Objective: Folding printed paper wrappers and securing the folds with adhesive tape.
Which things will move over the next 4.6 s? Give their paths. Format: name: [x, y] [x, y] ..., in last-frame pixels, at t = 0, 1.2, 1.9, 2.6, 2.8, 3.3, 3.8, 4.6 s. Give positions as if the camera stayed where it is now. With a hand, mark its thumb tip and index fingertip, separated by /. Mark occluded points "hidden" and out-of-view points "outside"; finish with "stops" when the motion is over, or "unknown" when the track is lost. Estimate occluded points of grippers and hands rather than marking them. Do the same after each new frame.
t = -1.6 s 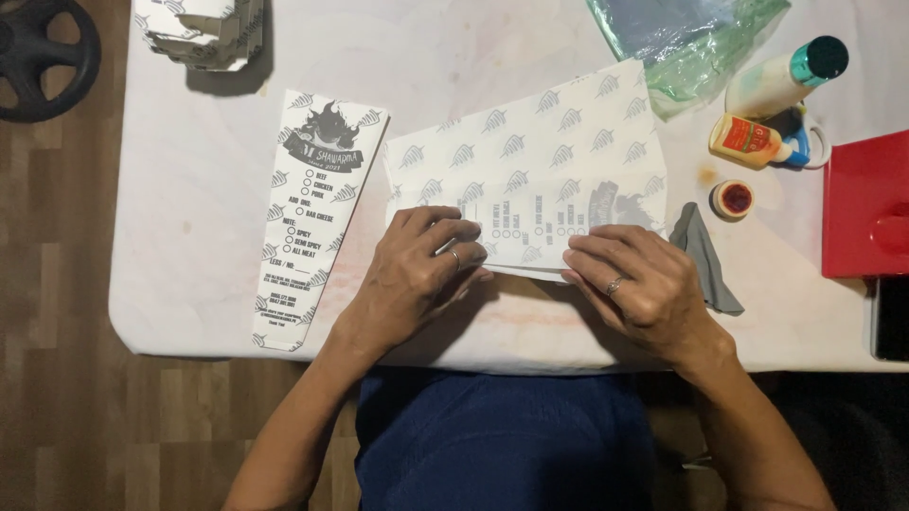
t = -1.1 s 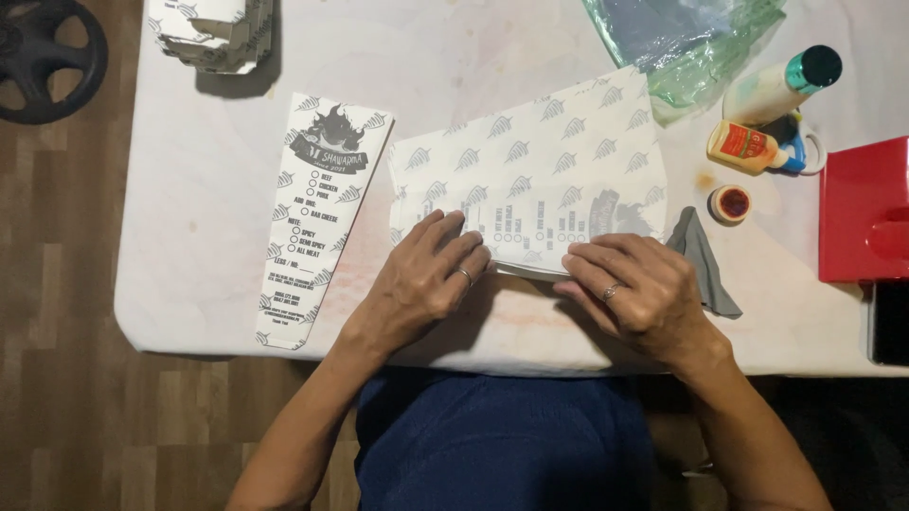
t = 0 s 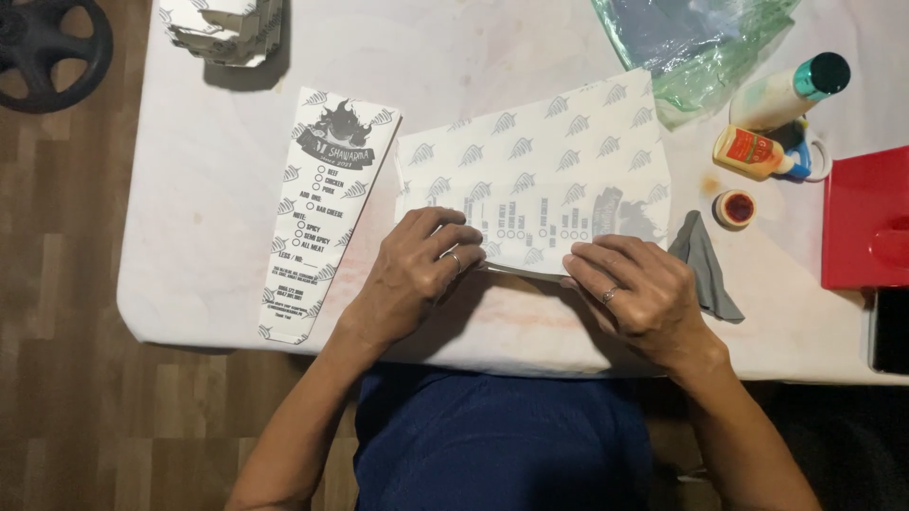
printed paper shawarma wrapper: [540, 189] [538, 186] [538, 187] [538, 184] [539, 182] [550, 178] [560, 183] [546, 133]
left hand: [485, 256]/[477, 254] [461, 260]/[451, 249] [460, 253]/[451, 248] [462, 265]/[456, 254] [458, 241]/[455, 243] [460, 239]/[460, 234] [455, 243]/[455, 236] [404, 168]/[399, 157]
right hand: [567, 268]/[566, 264] [565, 275]/[570, 270] [569, 270]/[567, 268] [571, 260]/[570, 263] [564, 274]/[569, 261] [579, 253]/[576, 256] [700, 140]/[671, 174] [661, 194]/[677, 171]

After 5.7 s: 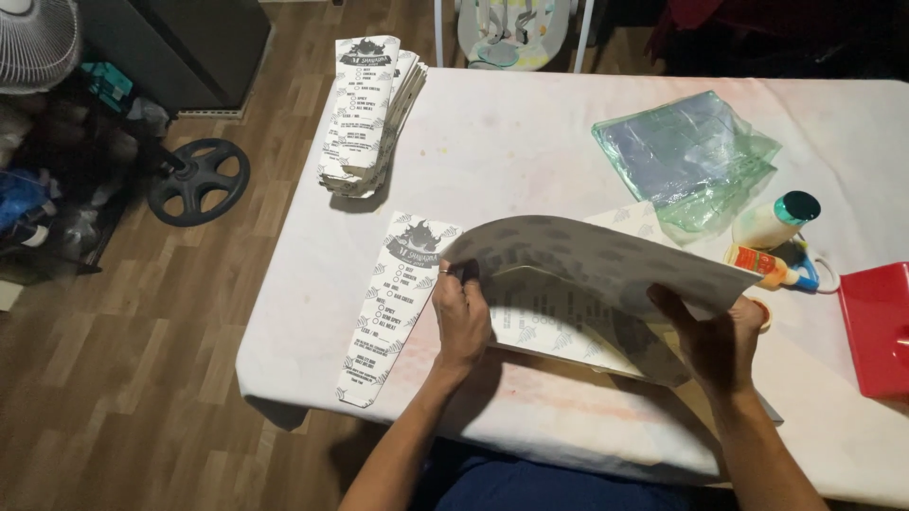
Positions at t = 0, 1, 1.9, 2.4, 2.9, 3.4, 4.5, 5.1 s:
printed paper shawarma wrapper: [589, 263] [581, 270] [584, 287] [580, 285] stops
left hand: [469, 279]/[474, 281] [462, 279]/[451, 297] [503, 321]/[507, 320] [516, 328]/[515, 325] [483, 328]/[479, 324] [478, 321]/[472, 322] [480, 315]/[455, 310] [494, 353]/[513, 326]
right hand: [655, 289]/[672, 285] [660, 310]/[664, 291] [666, 315]/[672, 299] [536, 336]/[541, 336] [532, 339]/[539, 344] [532, 334]/[541, 339] [542, 330]/[544, 326] [565, 337]/[569, 338]

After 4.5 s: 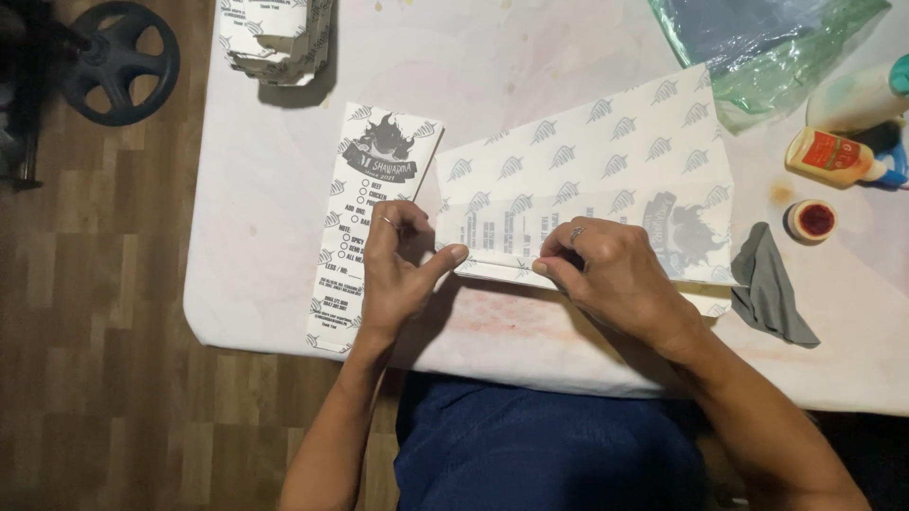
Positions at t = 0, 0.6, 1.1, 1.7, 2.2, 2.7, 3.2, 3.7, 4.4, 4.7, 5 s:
small round jar with red center: [810, 220] [810, 220] [810, 220] [810, 220] [810, 220] [810, 220] [810, 220] [811, 220] [765, 254] [740, 272] [719, 287]
left hand: [466, 245]/[434, 239] [486, 292]/[508, 260] [521, 307]/[537, 267] [548, 333]/[567, 271] [547, 337]/[563, 269] [560, 334]/[573, 266] [554, 332]/[570, 266] [544, 329]/[566, 266] [547, 322]/[566, 266] [549, 330]/[562, 265] [548, 332]/[566, 266]
right hand: [545, 258]/[548, 253] [574, 268]/[579, 268] [574, 269]/[574, 259] [612, 272]/[613, 270] [638, 274]/[655, 277] [636, 268]/[650, 268] [658, 268]/[682, 274] [789, 228]/[812, 233] [703, 308]/[711, 286] [591, 299]/[595, 289] [708, 300]/[716, 284]

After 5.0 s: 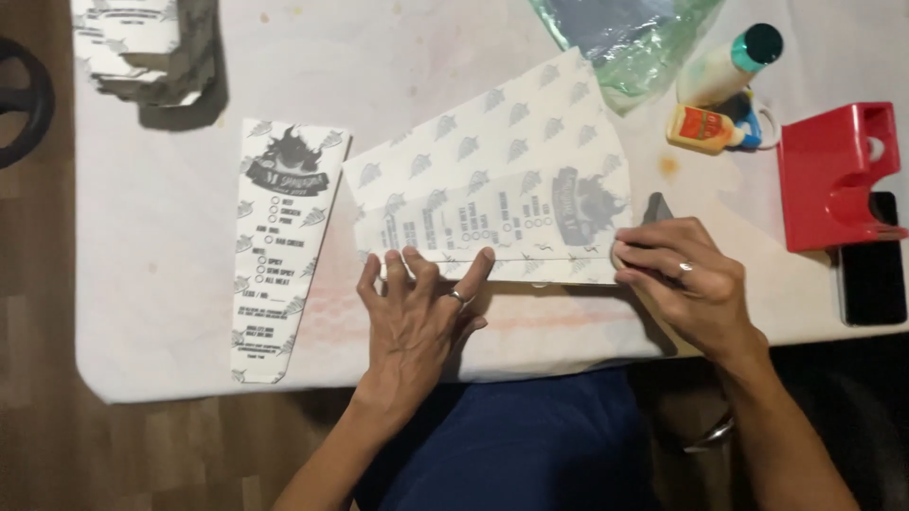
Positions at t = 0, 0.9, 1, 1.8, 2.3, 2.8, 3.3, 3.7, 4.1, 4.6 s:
printed paper shawarma wrapper: [497, 182] [497, 183] [498, 178] [499, 186] [497, 184] [494, 182] [484, 205] [492, 199] [491, 220] [495, 220]
small round jar with red center: [622, 255] [427, 259] [428, 256] [377, 266] [344, 273] stops
left hand: [482, 323]/[487, 256] [484, 322]/[438, 246] [481, 312]/[432, 246] [361, 255]/[344, 241] [357, 276]/[331, 258] [464, 298]/[468, 273] [497, 285]/[468, 235] [497, 287]/[467, 236] [500, 284]/[468, 239] [443, 236]/[444, 229]
right hand: [613, 269]/[617, 253] [413, 284]/[415, 220] [433, 285]/[440, 232] [500, 272]/[501, 265] [499, 259]/[501, 258] [501, 255]/[505, 258] [489, 146]/[499, 151] [474, 91]/[479, 96] [489, 241]/[491, 241] [487, 237]/[492, 240]

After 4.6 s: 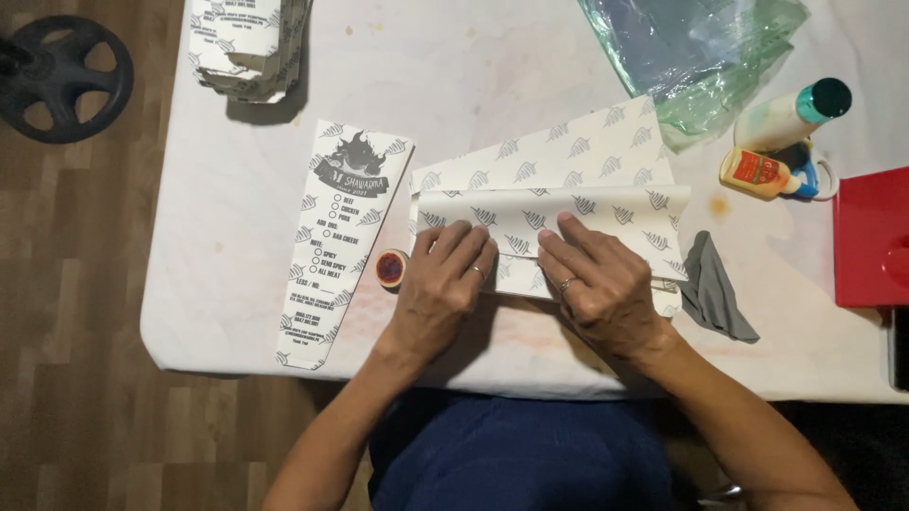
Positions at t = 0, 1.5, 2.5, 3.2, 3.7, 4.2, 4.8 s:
printed paper shawarma wrapper: [547, 238] [561, 245] [561, 251] [560, 252] [584, 243] [600, 227] [598, 232]
left hand: [494, 248]/[496, 242] [475, 259]/[484, 253] [485, 251]/[500, 242] [501, 260]/[529, 255] [515, 286]/[529, 275] [552, 324]/[533, 304] [544, 303]/[542, 288]
right hand: [538, 254]/[541, 257] [621, 274]/[617, 275] [618, 273]/[624, 272] [615, 279]/[617, 274] [472, 264]/[457, 249] [487, 240]/[474, 232] [420, 221]/[418, 219]

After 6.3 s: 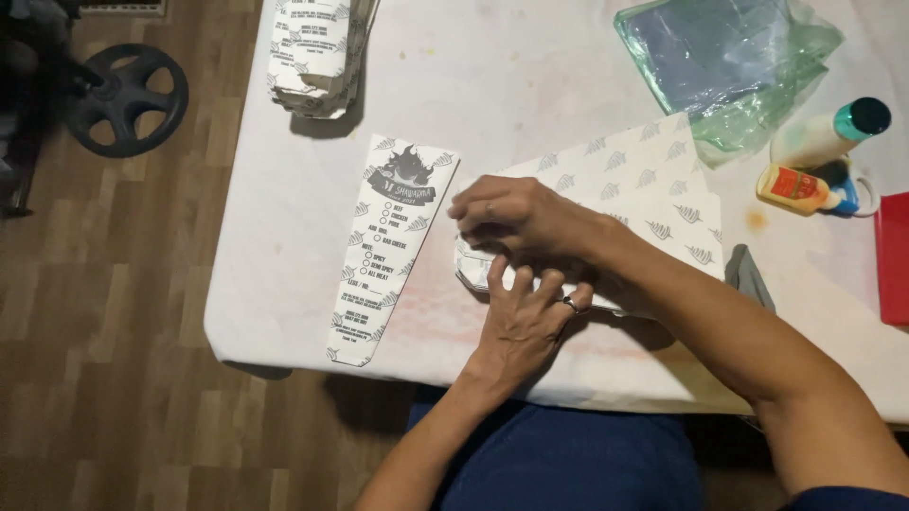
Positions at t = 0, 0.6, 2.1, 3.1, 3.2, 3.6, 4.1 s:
printed paper shawarma wrapper: [632, 234] [605, 263] [395, 235] [396, 244] stops
printed paper shawarma wrapper: [611, 163] [611, 163] [611, 163] [596, 215] stops
left hand: [588, 314]/[583, 288] [564, 266]/[564, 281] [421, 275]/[369, 248] [557, 283]/[555, 282] [561, 281]/[553, 280] [523, 287]/[527, 280] [493, 267]/[476, 269]
right hand: [464, 243]/[464, 233] [755, 239]/[763, 230] [622, 310]/[622, 298] [628, 297]/[624, 295] [615, 303]/[613, 294] [568, 294]/[571, 292] [568, 287]/[573, 289]

